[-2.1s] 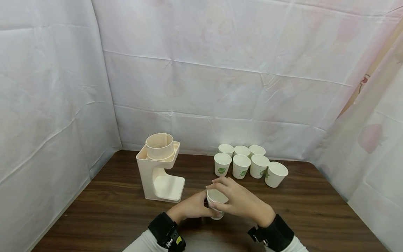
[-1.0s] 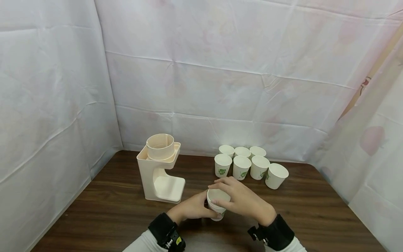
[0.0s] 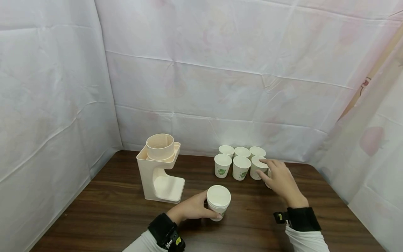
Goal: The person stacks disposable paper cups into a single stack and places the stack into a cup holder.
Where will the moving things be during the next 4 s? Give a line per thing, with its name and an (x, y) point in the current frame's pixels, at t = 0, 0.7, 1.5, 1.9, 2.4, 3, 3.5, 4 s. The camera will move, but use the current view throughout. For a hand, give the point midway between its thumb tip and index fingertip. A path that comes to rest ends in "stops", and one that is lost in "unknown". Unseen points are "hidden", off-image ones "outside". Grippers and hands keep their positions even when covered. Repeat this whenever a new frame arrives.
white paper cup with green logo: (270, 178) (273, 176) (273, 177) (274, 179) (274, 181) (270, 174) (256, 171) (244, 173)
right hand: (259, 167) (271, 167) (270, 168) (270, 171) (270, 172) (265, 166) (253, 166) (243, 169)

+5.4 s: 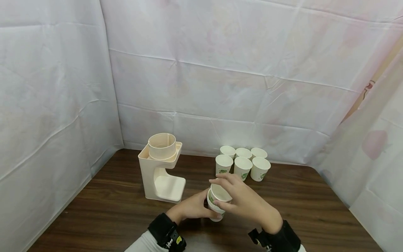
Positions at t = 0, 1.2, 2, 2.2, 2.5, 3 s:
stack of white paper cups: (216, 209) (215, 205) (216, 201) stops
right hand: (211, 194) (209, 194) (220, 184) (224, 180) (225, 174) (222, 161)

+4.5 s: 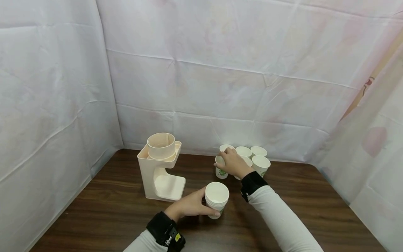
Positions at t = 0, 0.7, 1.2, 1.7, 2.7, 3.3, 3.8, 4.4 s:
white paper cup with green logo: (222, 167) (220, 170) (220, 171) (222, 173) (227, 170) (225, 168) (221, 175) (218, 183)
right hand: (215, 161) (214, 166) (213, 166) (215, 168) (219, 163) (216, 162) (212, 171) (208, 179)

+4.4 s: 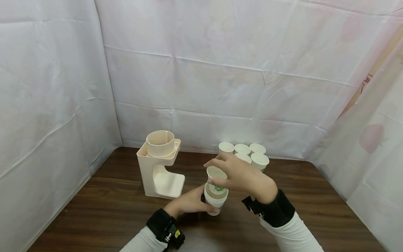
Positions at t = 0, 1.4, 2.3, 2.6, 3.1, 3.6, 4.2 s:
white paper cup with green logo: (217, 180) (213, 192) (213, 191) (215, 188) hidden hidden hidden
right hand: (207, 177) (205, 193) (203, 192) (209, 187) (222, 177) (230, 167) (235, 157)

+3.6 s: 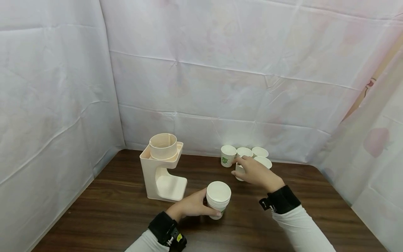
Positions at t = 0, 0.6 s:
right hand: (232, 170) (238, 160)

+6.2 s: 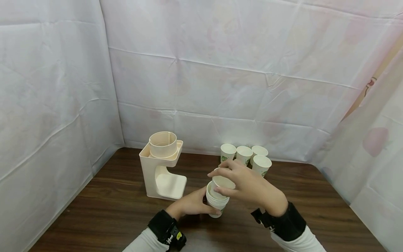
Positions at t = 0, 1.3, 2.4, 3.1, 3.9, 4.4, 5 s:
white paper cup with green logo: (221, 185) (216, 193) (217, 191) hidden hidden hidden hidden
right hand: (212, 185) (207, 195) (208, 192) (225, 170) (254, 161) stops

